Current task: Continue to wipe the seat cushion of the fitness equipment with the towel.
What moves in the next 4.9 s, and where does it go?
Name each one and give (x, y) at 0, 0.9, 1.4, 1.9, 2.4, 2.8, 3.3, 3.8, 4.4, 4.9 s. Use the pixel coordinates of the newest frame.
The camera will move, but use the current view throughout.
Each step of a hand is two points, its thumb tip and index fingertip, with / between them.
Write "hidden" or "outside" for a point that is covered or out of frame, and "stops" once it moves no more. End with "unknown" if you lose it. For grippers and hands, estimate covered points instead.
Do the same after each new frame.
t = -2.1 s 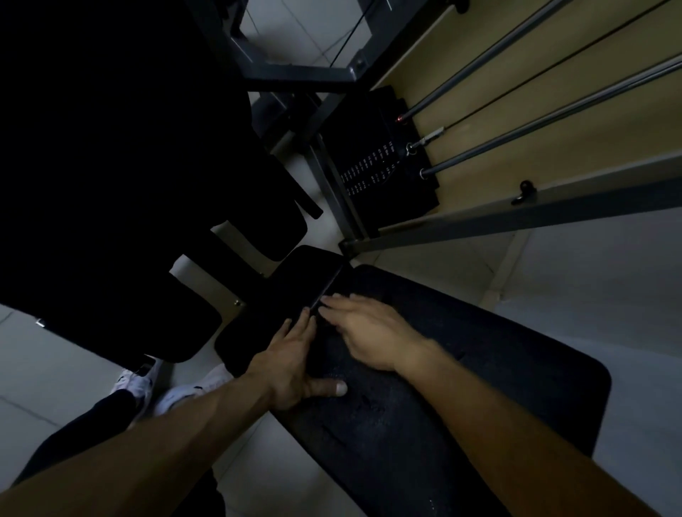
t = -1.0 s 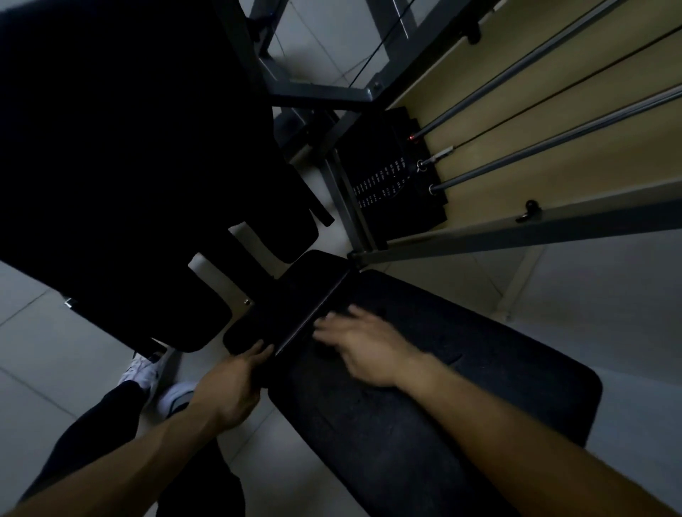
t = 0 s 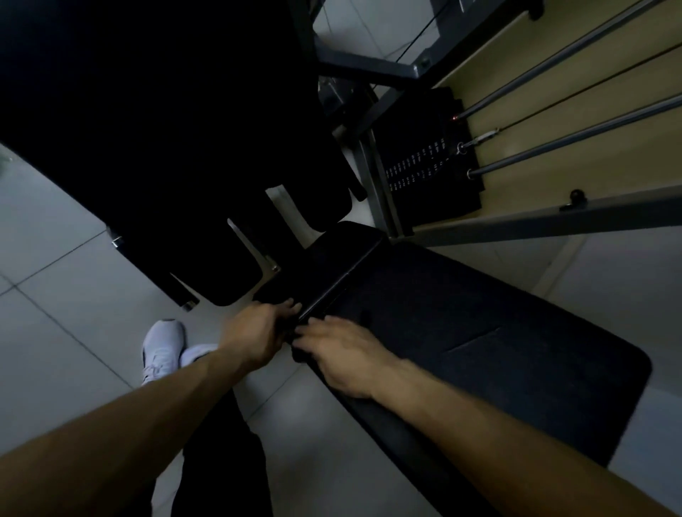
black towel: (307, 343) (296, 348) (304, 342) (327, 380) (331, 400) (358, 345) (415, 276) (426, 294) (429, 364) (469, 399)
left hand: (293, 325)/(302, 297) (285, 330)/(299, 301) (283, 331)/(298, 305) (298, 352)/(315, 323) (294, 360)/(321, 330) (326, 343)/(335, 320) (390, 344)/(379, 302) (386, 343)/(376, 304) (457, 401)/(410, 320) (484, 430)/(415, 325)
right hand: (321, 349)/(296, 332) (312, 358)/(288, 342) (323, 351)/(297, 327) (350, 393)/(317, 369) (354, 411)/(320, 388) (380, 351)/(357, 307) (427, 285)/(411, 253) (438, 305)/(417, 268) (446, 379)/(426, 332) (479, 449)/(460, 392)

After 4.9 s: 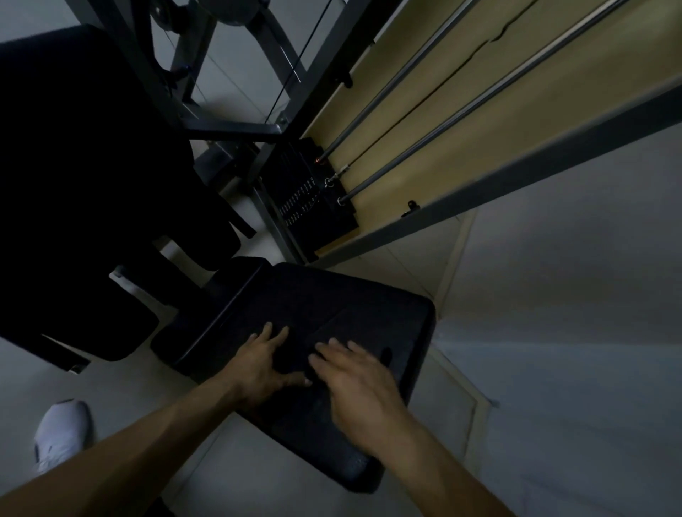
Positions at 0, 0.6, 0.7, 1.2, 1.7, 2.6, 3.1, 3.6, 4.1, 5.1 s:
black towel: (325, 368) (344, 385) (388, 332) (351, 333) (325, 341) (286, 411) (375, 405) (440, 342) (396, 483) (210, 404)
left hand: (319, 379)/(287, 325) (299, 379)/(282, 332) (298, 379)/(282, 333) (266, 395)/(259, 351) (247, 412)/(236, 361) (219, 401)/(227, 374) (313, 389)/(349, 355) (341, 412)/(380, 357) (285, 418)/(331, 390) (244, 384)/(232, 378)
right hand: (338, 404)/(316, 363) (372, 412)/(345, 374) (404, 356)/(388, 319) (364, 341)/(342, 306) (336, 352)/(313, 320) (296, 434)/(268, 400) (382, 423)/(368, 386) (430, 357)/(442, 331) (372, 497)/(406, 493) (200, 393)/(206, 393)

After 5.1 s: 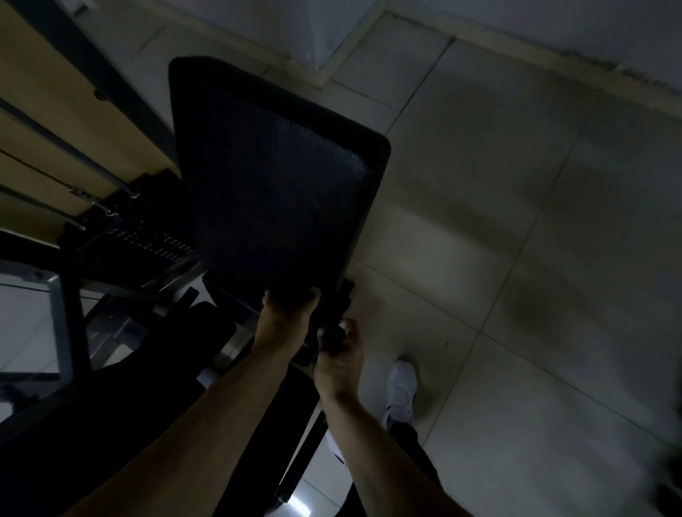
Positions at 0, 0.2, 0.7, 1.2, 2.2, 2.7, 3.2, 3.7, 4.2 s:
black towel: (336, 318) (362, 264) (340, 315) (357, 130) (174, 156) (194, 252) (202, 271) (207, 279) (216, 294)
left hand: (312, 290)/(310, 301) (307, 286)/(306, 286) (302, 282)/(296, 288) (274, 155)/(246, 164) (202, 224)/(196, 259) (216, 264)/(202, 269) (235, 299)/(214, 306) (240, 301)/(210, 309) (234, 300)/(215, 309)
right hand: (325, 329)/(327, 323) (354, 273)/(367, 252) (337, 315)/(325, 317) (365, 164)/(355, 109) (168, 152)/(180, 153) (194, 249)/(199, 248) (201, 269)/(204, 273) (212, 283)/(211, 294) (231, 293)/(227, 304)

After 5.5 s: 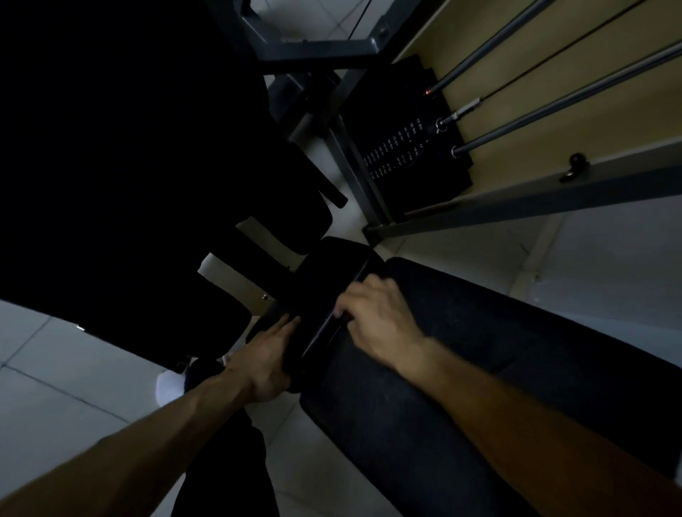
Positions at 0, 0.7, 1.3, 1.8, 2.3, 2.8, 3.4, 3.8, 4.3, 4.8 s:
black towel: (346, 309) (308, 369) (298, 388) (286, 409) (274, 413) (279, 446) (320, 435) (332, 464) (324, 405) (288, 357)
left hand: (302, 375)/(297, 311) (292, 380)/(286, 335) (283, 387)/(278, 350) (262, 416)/(271, 389) (267, 433)/(276, 430) (259, 446)/(263, 430) (295, 420)/(309, 406) (315, 453)/(321, 445) (295, 365)/(322, 370) (274, 331)/(285, 326)
right hand: (357, 323)/(340, 315) (317, 370)/(303, 367) (303, 384)/(288, 380) (301, 419)/(288, 420) (311, 385)/(299, 395) (327, 396)/(314, 348) (339, 394)/(341, 335) (341, 389)/(341, 350) (379, 409)/(353, 375) (356, 351)/(334, 330)

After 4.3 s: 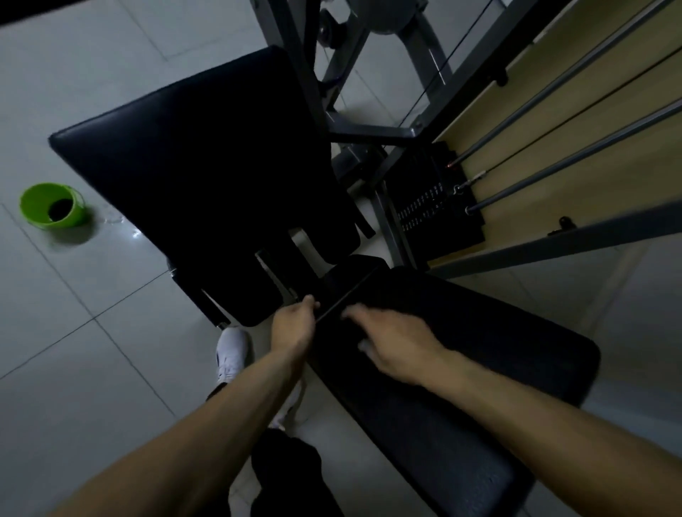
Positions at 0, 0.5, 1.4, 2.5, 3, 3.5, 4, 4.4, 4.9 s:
black towel: (322, 330) (304, 312) (294, 304) (364, 266) (367, 262) (372, 262) (404, 263) (400, 265) (373, 266)
left hand: (308, 294)/(325, 306) (299, 290)/(307, 291) (302, 318)/(298, 314) (370, 272)/(344, 266) (370, 273)/(343, 267) (370, 271)/(345, 264) (369, 271)/(343, 266) (367, 268)/(342, 264) (338, 283)/(332, 277)
right hand: (360, 341)/(346, 315) (356, 322)/(342, 305) (305, 302)/(293, 301) (354, 255)/(358, 258) (360, 252)/(364, 253) (366, 254)/(370, 256) (395, 260)/(397, 265) (393, 262)/(388, 266) (374, 268)/(362, 261)

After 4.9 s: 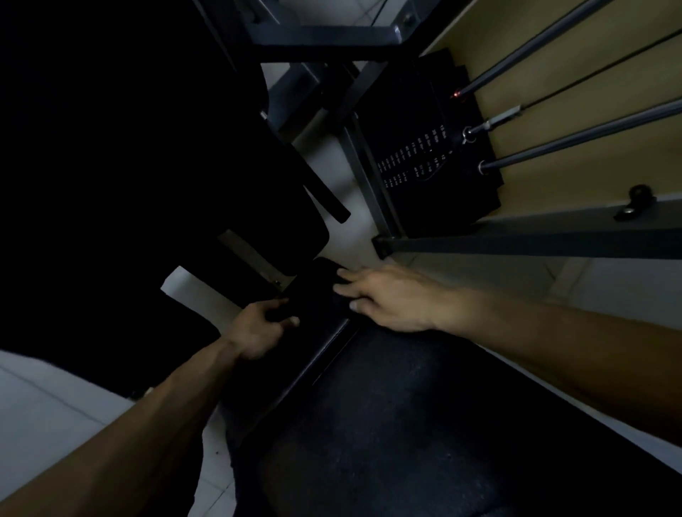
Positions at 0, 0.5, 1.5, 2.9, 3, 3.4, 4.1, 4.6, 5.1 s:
black towel: (350, 296) (314, 271) (319, 284) (309, 371) (259, 429) (294, 395) (215, 475) (236, 406) (226, 389)
left hand: (300, 321)/(290, 301) (273, 355)/(256, 339) (249, 374)/(244, 370) (251, 380)/(234, 363) (245, 388)/(232, 368) (234, 428)/(222, 421) (193, 474)/(196, 451) (213, 402)/(222, 386) (209, 383)/(222, 374)
right hand: (351, 303)/(332, 286) (310, 267)/(315, 256) (316, 285)/(305, 271) (310, 374)/(289, 361) (272, 431)/(251, 421) (296, 394)/(278, 384) (220, 438)/(216, 405) (242, 434)/(248, 364) (241, 440)/(247, 363)

